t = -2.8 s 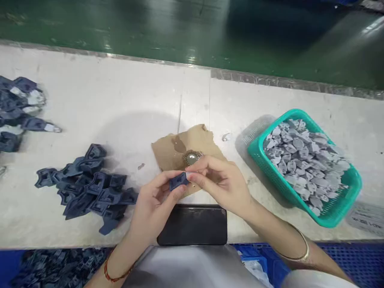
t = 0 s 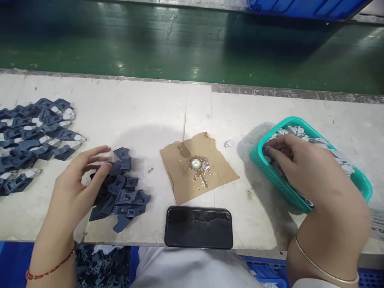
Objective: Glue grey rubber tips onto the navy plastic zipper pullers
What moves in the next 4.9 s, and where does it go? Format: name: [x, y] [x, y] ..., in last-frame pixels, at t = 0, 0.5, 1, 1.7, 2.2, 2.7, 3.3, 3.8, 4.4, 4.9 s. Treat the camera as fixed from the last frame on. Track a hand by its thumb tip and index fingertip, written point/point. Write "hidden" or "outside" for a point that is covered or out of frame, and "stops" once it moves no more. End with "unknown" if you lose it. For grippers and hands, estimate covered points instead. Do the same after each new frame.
navy zipper puller: hidden [122, 154] [157, 193] [187, 186] [189, 180] [193, 181] [190, 183] [191, 183] [195, 185] [210, 197]
grey rubber tip: hidden [217, 158] [198, 162] [197, 163] [209, 159] [210, 169] [200, 179] [196, 180] [194, 177] [199, 183]
left hand: [116, 161]/[112, 149] [130, 151]/[126, 150] [167, 202]/[168, 193] [192, 191]/[198, 184] [188, 185]/[193, 176] [189, 185]/[195, 182] [191, 185]/[197, 182] [191, 186]/[197, 183] [194, 183]/[200, 180] [205, 192]/[213, 195]
right hand: [272, 150]/[268, 151] [218, 156]/[214, 158] [200, 161]/[199, 167] [201, 162]/[200, 169] [210, 153]/[208, 157] [211, 162]/[206, 165] [200, 174]/[197, 176] [198, 175]/[196, 180] [194, 197]/[187, 168] [200, 198]/[194, 180]

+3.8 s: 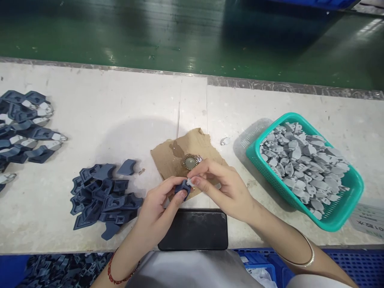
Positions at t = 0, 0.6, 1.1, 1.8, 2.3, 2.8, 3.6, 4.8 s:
navy zipper puller: [183, 189] [186, 195] [201, 211] [66, 182] [17, 171] [19, 170] [24, 167] [24, 167]
grey rubber tip: [190, 182] [187, 179] [192, 186] hidden hidden hidden [37, 155] [37, 155]
navy zipper puller: [126, 167] [126, 167] [126, 167] [126, 167] [126, 167] [126, 167] [127, 163] [181, 188]
grey rubber tip: hidden hidden hidden hidden [264, 151] [238, 151] [211, 159] [198, 165]
left hand: [185, 189]/[191, 184] [187, 188]/[194, 183] [198, 198]/[208, 200] [138, 200]/[114, 244] [49, 165]/[40, 174] [85, 171]/[90, 157] [131, 171]/[130, 159] [185, 189]/[191, 187]
right hand: [191, 178]/[189, 183] [187, 204]/[179, 172] [194, 203]/[187, 186] [265, 153]/[268, 163] [264, 155]/[269, 155] [237, 153]/[227, 149] [208, 153]/[201, 154] [198, 159]/[200, 164]

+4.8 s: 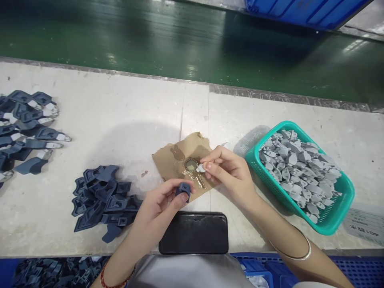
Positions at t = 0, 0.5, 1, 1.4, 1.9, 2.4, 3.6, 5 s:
navy zipper puller: [184, 190] [184, 190] [185, 192] [189, 199] [202, 219] [203, 216] [10, 179] [9, 166]
grey rubber tip: [201, 168] [194, 183] [192, 186] [193, 184] [201, 199] [206, 200] [33, 160] [31, 158]
left hand: [188, 191]/[193, 189] [184, 189]/[192, 192] [186, 190]/[191, 198] [189, 188]/[198, 194] [201, 202]/[209, 213] [205, 203]/[209, 207] [53, 167]/[34, 174] [100, 170]/[101, 164]
right hand: [201, 162]/[203, 167] [192, 179]/[196, 185] [191, 185]/[195, 193] [188, 208]/[182, 177] [188, 214]/[187, 193] [197, 204]/[188, 189] [275, 156]/[264, 150] [196, 168]/[190, 167]

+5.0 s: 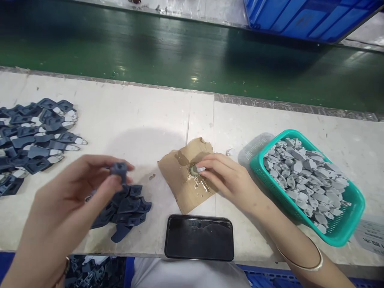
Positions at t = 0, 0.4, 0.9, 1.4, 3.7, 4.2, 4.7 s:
navy zipper puller: [119, 172] [184, 207] [187, 195] [187, 196] [68, 161] stops
grey rubber tip: [200, 170] [198, 172] [209, 177] [198, 189] [85, 154] stops
navy zipper puller: hidden [108, 170] [108, 170] [108, 170] [108, 170] [107, 171] [130, 183]
grey rubber tip: hidden hidden hidden hidden hidden [268, 161] [258, 157]
left hand: [118, 170]/[118, 165] [191, 210]/[186, 204] [191, 196]/[191, 194] [190, 196]/[188, 199] [79, 160]/[70, 151] [113, 169]/[113, 165] [132, 184]/[125, 171]
right hand: [202, 173]/[197, 171] [199, 175]/[193, 172] [206, 180]/[206, 175] [195, 190]/[195, 191] [272, 161]/[267, 158] [271, 163]/[267, 160] [254, 161]/[250, 154]

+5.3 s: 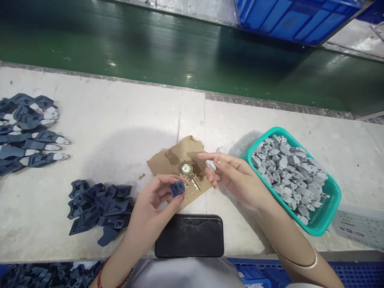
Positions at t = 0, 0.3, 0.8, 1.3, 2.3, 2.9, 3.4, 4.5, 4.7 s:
navy zipper puller: [177, 189] [177, 187] [178, 188] [179, 192] [185, 200] [182, 194] [184, 197] [186, 202] [186, 202]
grey rubber tip: [211, 164] [204, 166] [192, 168] [192, 169] [203, 180] [200, 191] [199, 190] [195, 191] [194, 193]
left hand: [182, 192]/[178, 187] [183, 192]/[179, 186] [188, 194]/[190, 185] [190, 197]/[190, 192] [189, 201]/[198, 195] [184, 195]/[192, 189] [185, 200]/[195, 192] [188, 203]/[193, 211] [189, 205]/[195, 213]
right hand: [211, 158]/[197, 158] [201, 159]/[199, 165] [190, 171]/[195, 175] [190, 172]/[194, 174] [208, 175]/[207, 177] [205, 184]/[202, 185] [202, 189]/[202, 190] [197, 190]/[198, 190] [195, 192]/[196, 193]

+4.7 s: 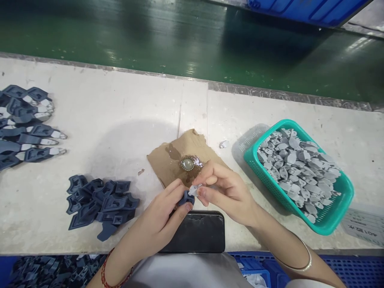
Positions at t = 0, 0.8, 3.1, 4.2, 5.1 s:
navy zipper puller: [187, 198] [179, 197] [11, 180] stops
grey rubber tip: [194, 190] [192, 191] hidden [31, 168] [31, 168]
grey rubber tip: hidden hidden [230, 162] [191, 164] [193, 178]
left hand: [189, 202]/[196, 210] [190, 196]/[185, 211] [86, 178]/[91, 162] unknown
right hand: [196, 189]/[196, 190] [195, 189]/[196, 194] [232, 150]/[221, 159] [192, 163]/[189, 167] [191, 168]/[191, 178]

